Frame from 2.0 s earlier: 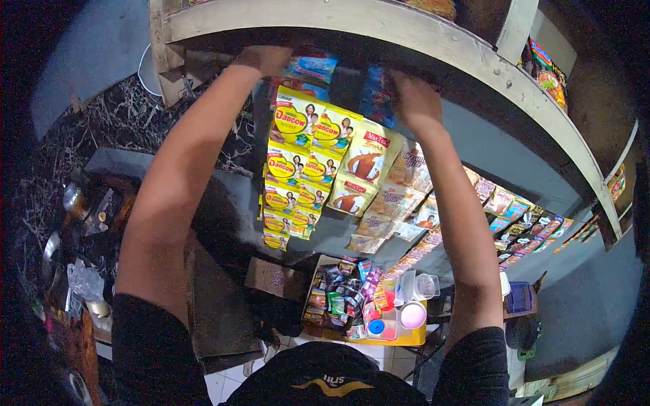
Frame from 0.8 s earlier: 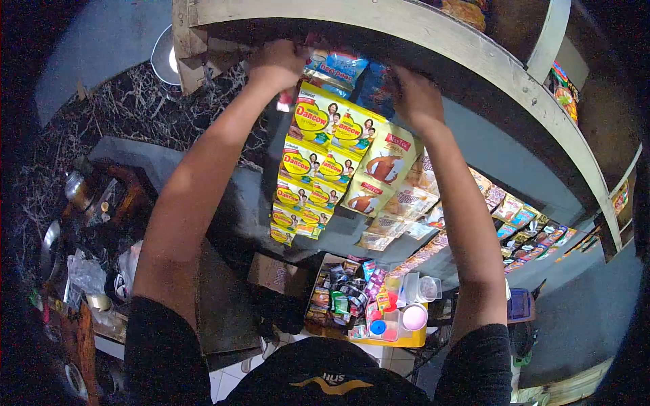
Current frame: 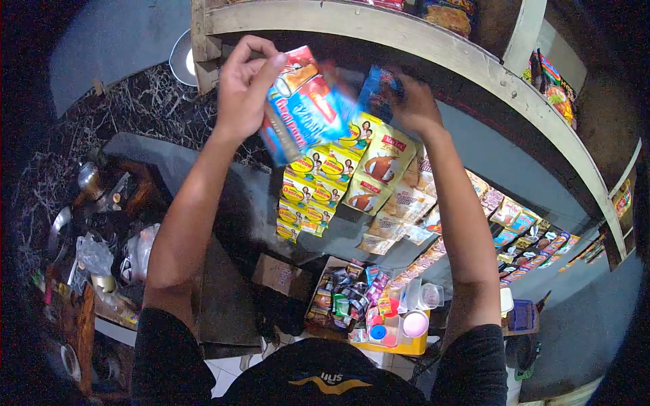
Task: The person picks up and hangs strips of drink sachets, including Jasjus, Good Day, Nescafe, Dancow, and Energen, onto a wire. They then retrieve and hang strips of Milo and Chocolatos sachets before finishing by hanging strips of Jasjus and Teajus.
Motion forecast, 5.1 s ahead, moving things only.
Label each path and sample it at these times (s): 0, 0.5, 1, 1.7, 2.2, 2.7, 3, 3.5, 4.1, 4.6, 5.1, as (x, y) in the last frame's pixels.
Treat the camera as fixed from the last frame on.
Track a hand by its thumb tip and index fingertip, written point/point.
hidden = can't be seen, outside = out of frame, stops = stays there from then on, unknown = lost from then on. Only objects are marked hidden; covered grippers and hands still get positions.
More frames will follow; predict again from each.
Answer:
blue and red Good Day sachet strip: (305, 110) (259, 208) (272, 311) (280, 346) (280, 346) (280, 347) (293, 345) (318, 307) (357, 216) (356, 189) (329, 116)
left hand: (282, 59)/(276, 55) (320, 115)/(309, 107) (254, 269)/(256, 275) (284, 361)/(281, 361) (284, 359)/(283, 357) (280, 355)/(277, 352) (292, 356)/(288, 354) (314, 334)/(306, 325) (308, 274)/(297, 258) (347, 148)/(343, 127) (334, 78)/(313, 50)
right hand: (386, 92)/(392, 72) (335, 146)/(299, 144) (304, 306)/(300, 308) (319, 369)/(317, 373) (320, 368)/(319, 370) (319, 372)/(319, 373) (318, 352)/(305, 358) (341, 312)/(329, 311) (375, 206)/(370, 207) (407, 144)/(398, 136) (361, 76)/(355, 74)

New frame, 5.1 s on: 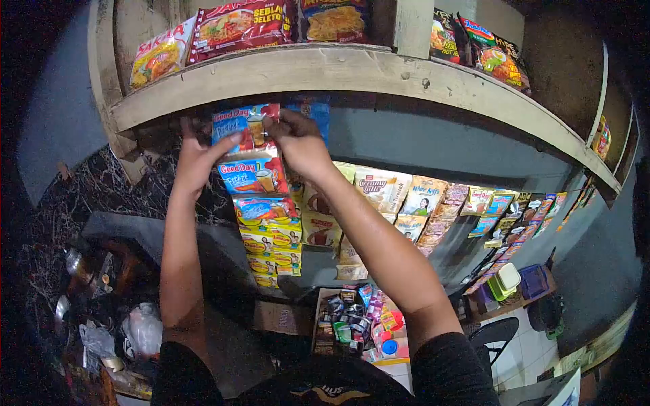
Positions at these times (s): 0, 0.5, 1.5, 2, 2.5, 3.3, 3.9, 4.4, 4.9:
blue and red Good Day sachet strip: (252, 171) (243, 147) (256, 123) (238, 128) (256, 139) hidden hidden hidden hidden
blue Nescafe sachet strip: (310, 114) (298, 127) (300, 128) (272, 128) (297, 136) hidden hidden hidden hidden
left hand: (237, 135)/(217, 109) (229, 96)/(225, 79) (260, 121)/(259, 81) (228, 130)/(225, 111) (314, 258)/(316, 249) (374, 359)/(369, 354) (356, 353)/(350, 351) (342, 335)/(332, 331) (336, 325)/(329, 326)
right hand: (266, 121)/(263, 119) (299, 116)/(306, 97) (303, 118)/(306, 106) (274, 123)/(277, 108) (382, 289)/(382, 274) (396, 368)/(398, 359) (378, 365)/(379, 359) (373, 358)/(374, 353) (374, 355)/(373, 351)

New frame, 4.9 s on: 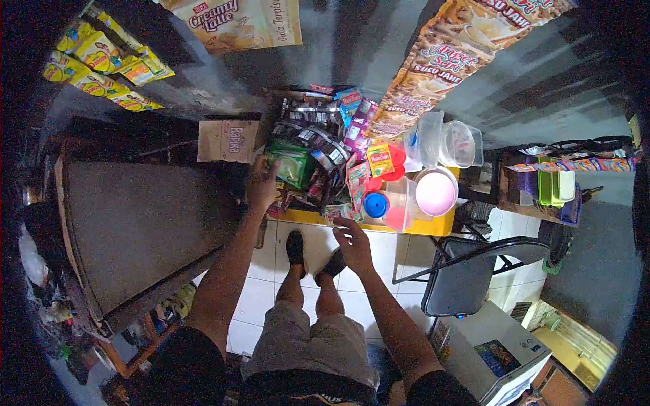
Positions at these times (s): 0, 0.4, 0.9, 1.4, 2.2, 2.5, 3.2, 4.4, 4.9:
green Chocolatos sachet strip: (289, 164) (271, 154) (317, 136) (311, 126) (308, 131) stops
brown Energen sachet strip: (276, 198) (276, 198) (276, 198) (269, 189) (257, 196) (301, 217) (329, 270) (400, 383) hidden
gold and brown Coffeemix sachet strip: hidden hidden hidden hidden hidden hidden (311, 89) (171, 105) (131, 405)
left hand: (279, 160)/(271, 160) (259, 156)/(255, 153) (346, 148)/(340, 129) (274, 200)/(277, 188) (235, 193)/(237, 182) (296, 266)/(300, 244) (299, 92)/(307, 87) (134, 102)/(140, 97) unknown
right hand: (335, 229)/(338, 220) (333, 228)/(335, 217) (332, 215)/(346, 193) (343, 211)/(356, 193) (290, 213)/(283, 212) (316, 211)/(303, 202) (335, 265)/(346, 237) (401, 351)/(400, 325) outside

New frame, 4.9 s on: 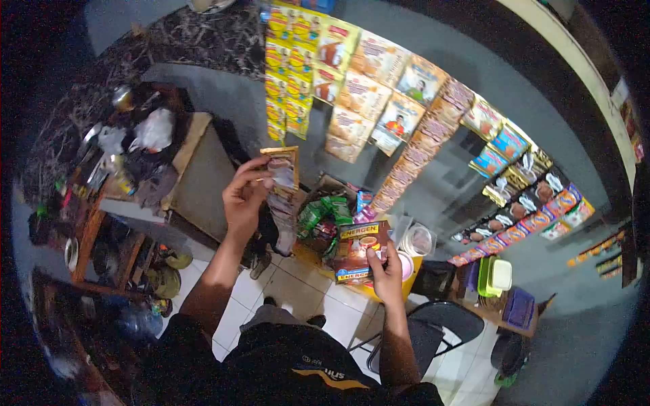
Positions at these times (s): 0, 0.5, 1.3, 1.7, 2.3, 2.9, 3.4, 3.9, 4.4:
brown Energen sachet strip: (361, 252) (278, 295) (246, 351) (278, 321) (369, 201) (330, 91) (302, 41) (325, 2) outside
gold and brown Coffeemix sachet strip: (282, 198) (237, 267) (230, 320) (238, 301) (330, 186) (309, 77) (308, 28) (316, 23) (325, 20)
left hand: (269, 183)/(269, 174) (223, 246)/(208, 220) (238, 295)/(240, 280) (236, 248)/(232, 237) (324, 162)/(310, 144) (330, 11)/outside outside outside outside
right hand: (370, 250)/(373, 242) (313, 265)/(321, 266) (286, 321)/(288, 299) (317, 284)/(324, 257) (337, 201)/(346, 183) (305, 107)/(318, 93) (316, 51)/(335, 45) (329, 24)/(346, 17) (340, 11)/(359, 8)

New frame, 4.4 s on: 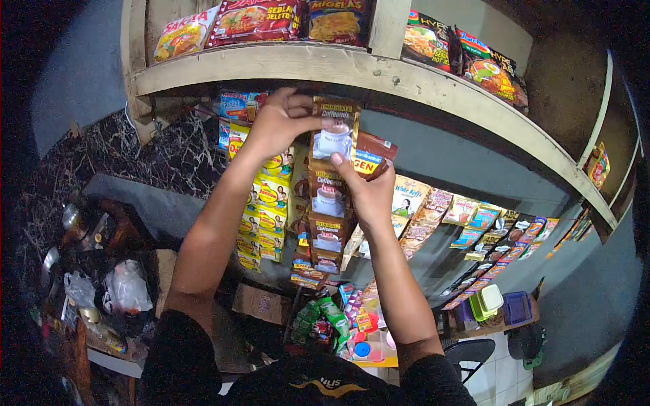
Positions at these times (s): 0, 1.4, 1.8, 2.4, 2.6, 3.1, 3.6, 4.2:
brown Energen sachet strip: (368, 167) (391, 221) (399, 223) (413, 216) (414, 211) (411, 201) (404, 191) (397, 196)
gold and brown Coffeemix sachet strip: (330, 183) (318, 170) (338, 129) (339, 125) stops
left hand: (323, 117)/(309, 90) (306, 219)/(300, 206) (328, 142)/(322, 115) (317, 149)/(308, 134) (332, 117)/(316, 102) (376, 150)/(376, 123) (397, 140)/(377, 123) (390, 122)/(377, 112)
right hand: (336, 158)/(350, 145) (409, 173)/(410, 165) (417, 175)/(417, 167) (438, 162)/(430, 158) (440, 157)/(434, 150) (442, 142)/(431, 132) (429, 117)/(421, 119) (419, 150)/(423, 129)

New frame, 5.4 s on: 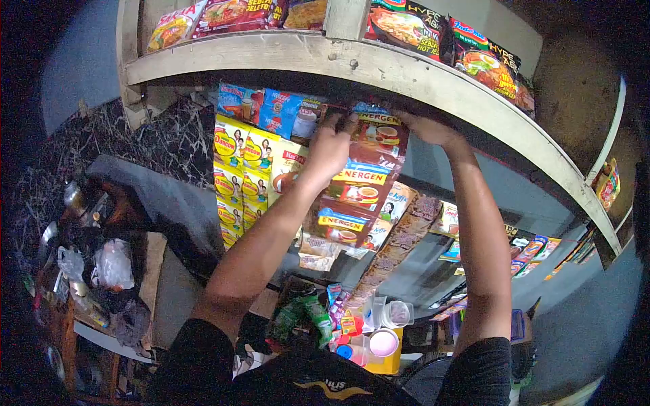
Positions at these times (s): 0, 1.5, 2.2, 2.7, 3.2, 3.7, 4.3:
blue and red Good Day sachet strip: (240, 103) (240, 103) (210, 97) (204, 98) (198, 98) (194, 100) (204, 98)
blue Nescafe sachet strip: (280, 112) (280, 112) (280, 112) (216, 103) (216, 103) (218, 102) (227, 106)
brown Energen sachet strip: (364, 178) (376, 137) (353, 138) (335, 129) (323, 129) (324, 122) (329, 127)
gold and brown Coffeemix sachet strip: (308, 119) (328, 117) (309, 118) stops
left hand: (355, 115)/(347, 113) (328, 140)/(338, 130) (243, 102)/(240, 84) (242, 103)/(248, 86) (240, 102)/(236, 85) (236, 103)/(235, 82) (233, 107)/(244, 86)
right hand: (389, 108)/(392, 92) (393, 114)/(397, 98) (354, 128)/(356, 108) (320, 119)/(321, 104) (305, 111)/(305, 100) (304, 114)/(307, 96) (301, 126)/(302, 101)

